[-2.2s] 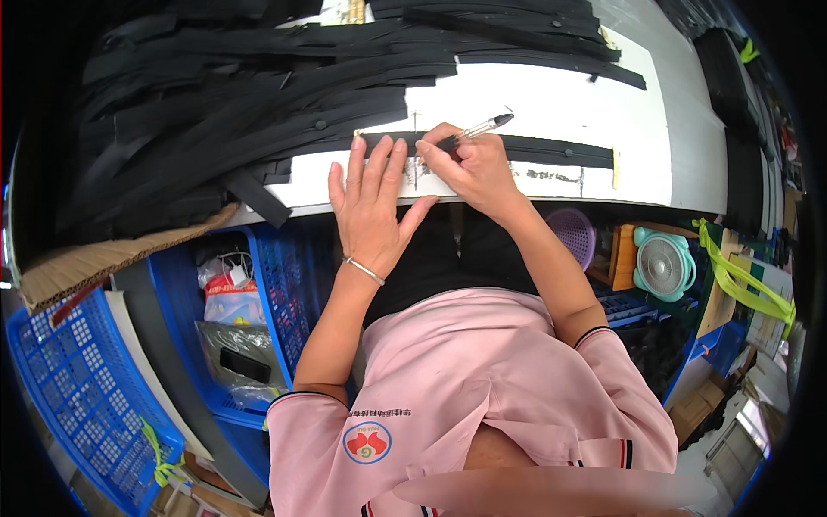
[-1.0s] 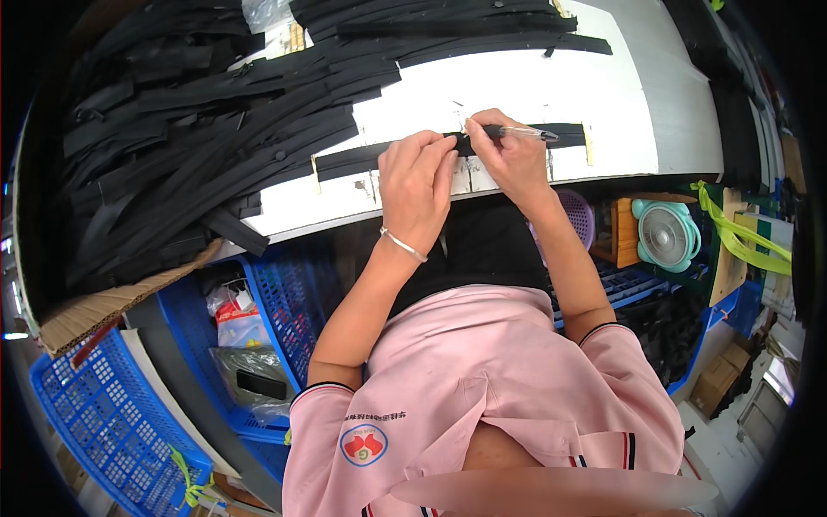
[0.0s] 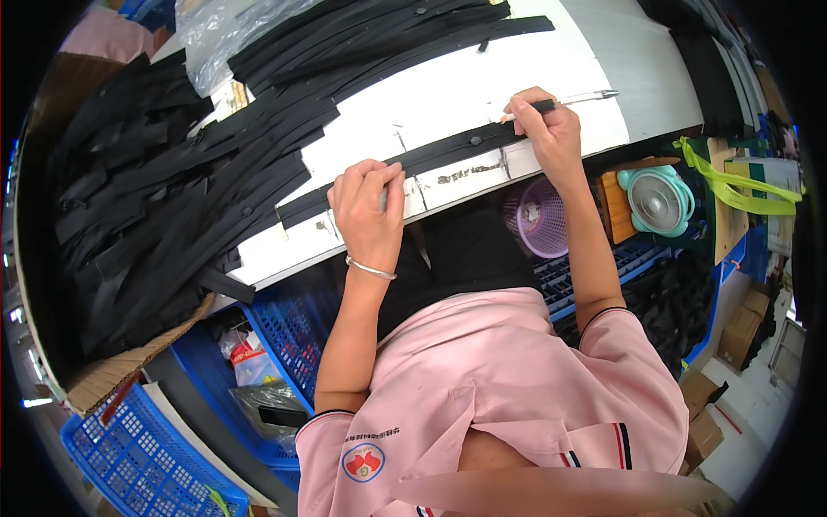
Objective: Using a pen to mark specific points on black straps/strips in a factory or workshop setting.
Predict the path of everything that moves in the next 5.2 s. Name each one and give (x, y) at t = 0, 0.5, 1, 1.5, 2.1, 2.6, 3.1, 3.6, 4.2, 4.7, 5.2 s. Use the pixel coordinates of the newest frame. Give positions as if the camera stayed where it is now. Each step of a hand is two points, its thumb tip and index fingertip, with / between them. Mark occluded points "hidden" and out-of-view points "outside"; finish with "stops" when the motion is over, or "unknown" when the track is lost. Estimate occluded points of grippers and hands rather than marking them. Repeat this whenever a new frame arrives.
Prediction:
clear pen with black grip: (560, 103) (539, 111) (540, 118) (557, 128) (503, 80) (472, 198) (550, 181) (550, 175) (387, 157) (375, 166) (370, 171)
black zipper strip: (413, 159) (413, 159) (413, 159) (407, 160) (386, 95) (401, 61) stops
black zipper strip: hidden hidden hidden hidden (205, 252) (329, 218) (412, 170) (413, 157) stops
left hand: (398, 177)/(395, 172) (481, 150)/(481, 137) (479, 149)/(481, 139) (411, 164)/(411, 146) (285, 187)/(273, 178) (412, 174)/(408, 168) (372, 232)/(351, 201) (350, 223)/(328, 195) (356, 222)/(332, 194) (357, 222)/(324, 194) (354, 223)/(325, 194)
right hand: (518, 103)/(507, 112) (503, 111)/(500, 124) (503, 125)/(505, 136) (512, 111)/(503, 109) (468, 70)/(485, 57) (440, 177)/(439, 161) (530, 155)/(535, 139) (536, 149)/(537, 134) (334, 173)/(330, 165) (331, 179)/(332, 173) (338, 191)/(342, 189)

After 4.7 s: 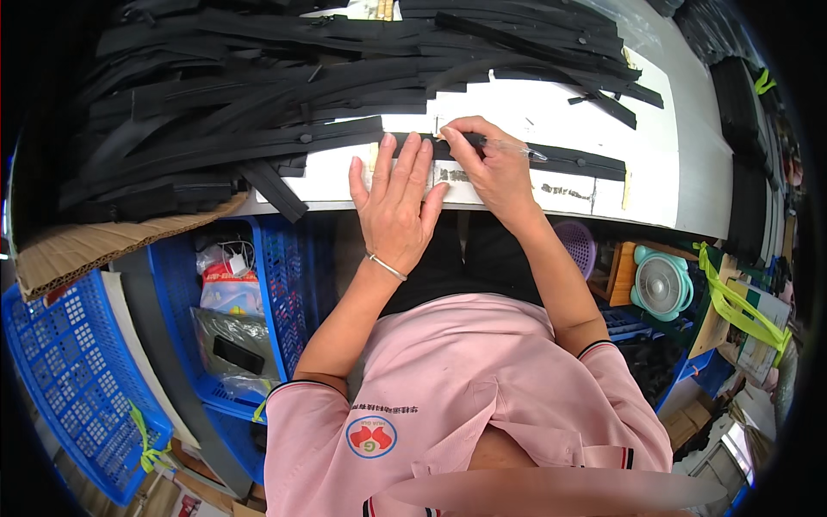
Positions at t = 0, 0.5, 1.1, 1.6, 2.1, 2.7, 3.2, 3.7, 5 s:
clear pen with black grip: (494, 145) (483, 146) (581, 153) (569, 154) (563, 155) (608, 219) (602, 225) (599, 223) (621, 176)
left hand: (440, 186)/(425, 145) (436, 186)/(425, 145) (429, 185)/(419, 145) (492, 181)/(501, 153) (506, 163)/(508, 159) (508, 164)/(511, 158) (504, 163)/(508, 157) (570, 174)/(574, 167) (573, 172)/(578, 169)
right hand: (446, 134)/(446, 129) (445, 148)/(445, 149) (543, 137)/(539, 152) (535, 138)/(531, 148) (530, 147)/(527, 156) (599, 187)/(610, 165) (596, 193)/(610, 173) (595, 193)/(610, 177) (598, 166)/(592, 171)

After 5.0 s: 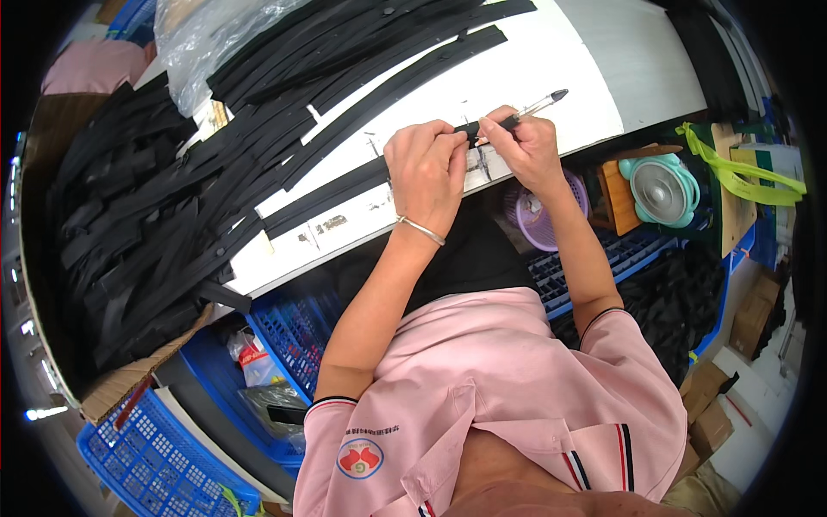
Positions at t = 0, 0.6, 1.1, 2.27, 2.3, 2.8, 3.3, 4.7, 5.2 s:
clear pen with black grip: (518, 118) (463, 136) (424, 30) (531, 169) (530, 169) (544, 156) (545, 156) (355, 172) (352, 173)
black zipper strip: (385, 169) (383, 173) (356, 56) hidden hidden hidden hidden hidden hidden
black zipper strip: hidden hidden hidden (374, 146) (373, 146) (387, 166) stops
left hand: (462, 145)/(462, 140) (309, 166)/(305, 134) (245, 178)/(229, 167) (348, 211)/(317, 174) (348, 213)/(317, 176) (363, 243)/(326, 205) (339, 247)/(311, 211) (343, 243)/(308, 211) unknown
right hand: (483, 124)/(484, 132) (440, 144)/(424, 98) (410, 31)/outside (517, 147)/(505, 122) (516, 147)/(505, 122) (524, 140)/(513, 107) (526, 140)/(517, 107) (316, 189)/(318, 184) (317, 202)/(332, 202)

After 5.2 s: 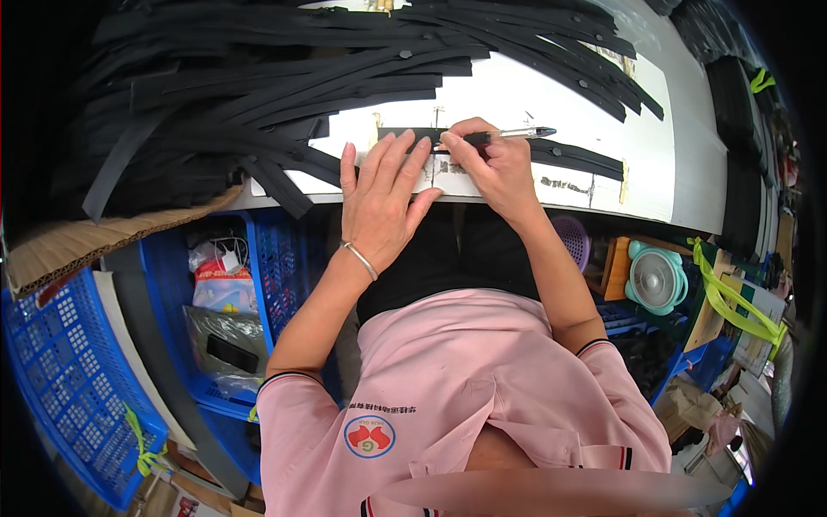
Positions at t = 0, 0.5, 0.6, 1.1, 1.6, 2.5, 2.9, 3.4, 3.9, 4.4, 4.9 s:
clear pen with black grip: (496, 136) (482, 181) (485, 187) (543, 187) (543, 185) (577, 152) (570, 157) (558, 157) (631, 197) (590, 222) (608, 226)
right hand: (448, 140)/(452, 149) (448, 148)/(449, 133) (465, 150)/(463, 136) (525, 154)/(529, 144) (524, 152)/(529, 141) (540, 144)/(538, 148) (536, 142)/(539, 149) (529, 160)/(529, 163) (617, 161)/(623, 147) (591, 195)/(604, 179) (598, 194)/(611, 175)

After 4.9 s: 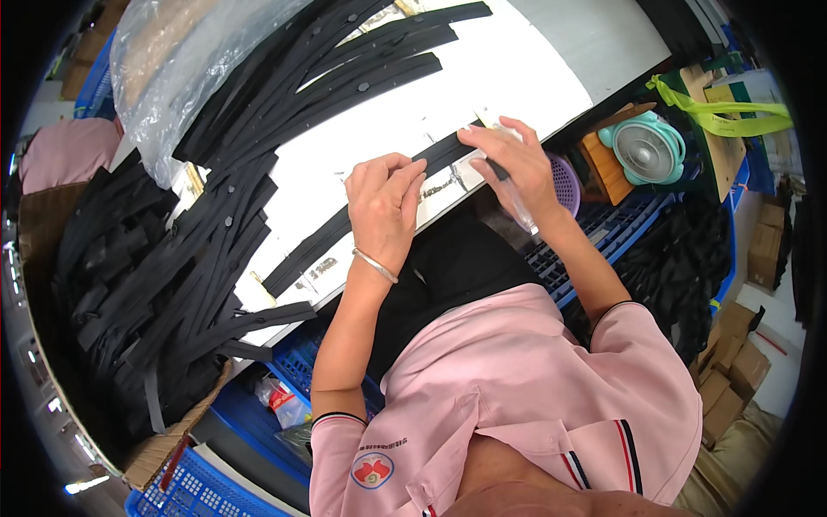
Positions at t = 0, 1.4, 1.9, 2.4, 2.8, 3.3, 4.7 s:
clear pen with black grip: (508, 185) (500, 138) (490, 153) (412, 44) (435, 225) (516, 166) (334, 223)
black zipper strip: (368, 204) (368, 204) (361, 194) (286, 80) (281, 88) stops
black zipper strip: (208, 340) (208, 340) (211, 345) (231, 339) (288, 272) (361, 207) (368, 205)
left hand: (418, 179)/(421, 163) (429, 167)/(429, 152) (270, 325)/(257, 291) (274, 302)/(269, 286) (342, 231)/(341, 204) (353, 272)/(311, 247) (351, 276)/(296, 259)
right hand: (476, 161)/(465, 136) (452, 130)/(446, 117) (455, 151)/(439, 134) (363, 47)/(353, 23) (410, 216)/(394, 194) (490, 151)/(478, 129) (301, 240)/(302, 233)

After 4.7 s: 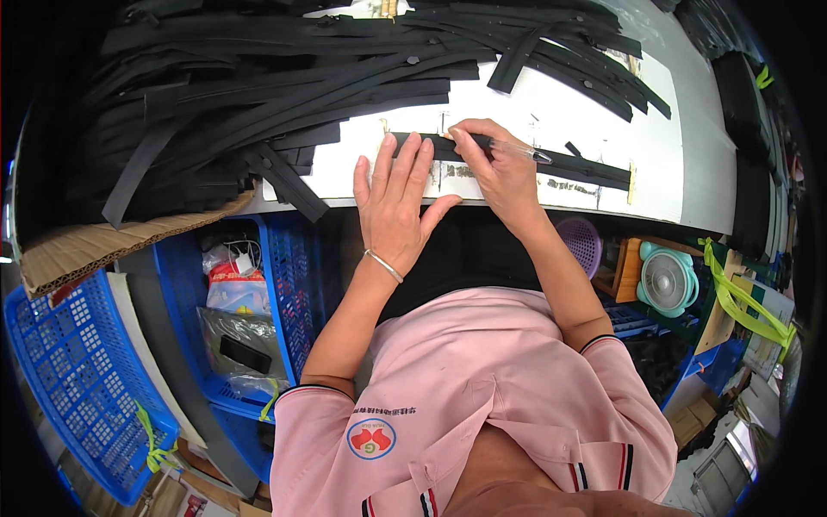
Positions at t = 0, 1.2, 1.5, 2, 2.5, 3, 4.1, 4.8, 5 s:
clear pen with black grip: (498, 146) (578, 157) (579, 160) (606, 168) (636, 172) (629, 173) (631, 117) (504, 211) (525, 208)
black zipper strip: (514, 156) (514, 156) (514, 156) (514, 156) (514, 156) (514, 156) (565, 59) (573, 71) (573, 71)
black zipper strip: hidden hidden hidden hidden hidden hidden (201, 179) (367, 129) (411, 127)
left hand: (454, 200)/(427, 145) (507, 221)/(494, 152) (517, 210)/(511, 160) (507, 203)/(510, 160) (548, 190)/(555, 162) (579, 175)/(585, 168) (304, 221)/(319, 189) (474, 169)/(485, 128) (476, 180)/(480, 129)
right hand: (455, 134)/(455, 130) (546, 143)/(539, 151) (546, 147)/(540, 158) (571, 158)/(561, 167) (615, 155)/(601, 163) (610, 155)/(600, 162) (617, 101)/(622, 91) (479, 196)/(488, 172) (505, 196)/(513, 173)

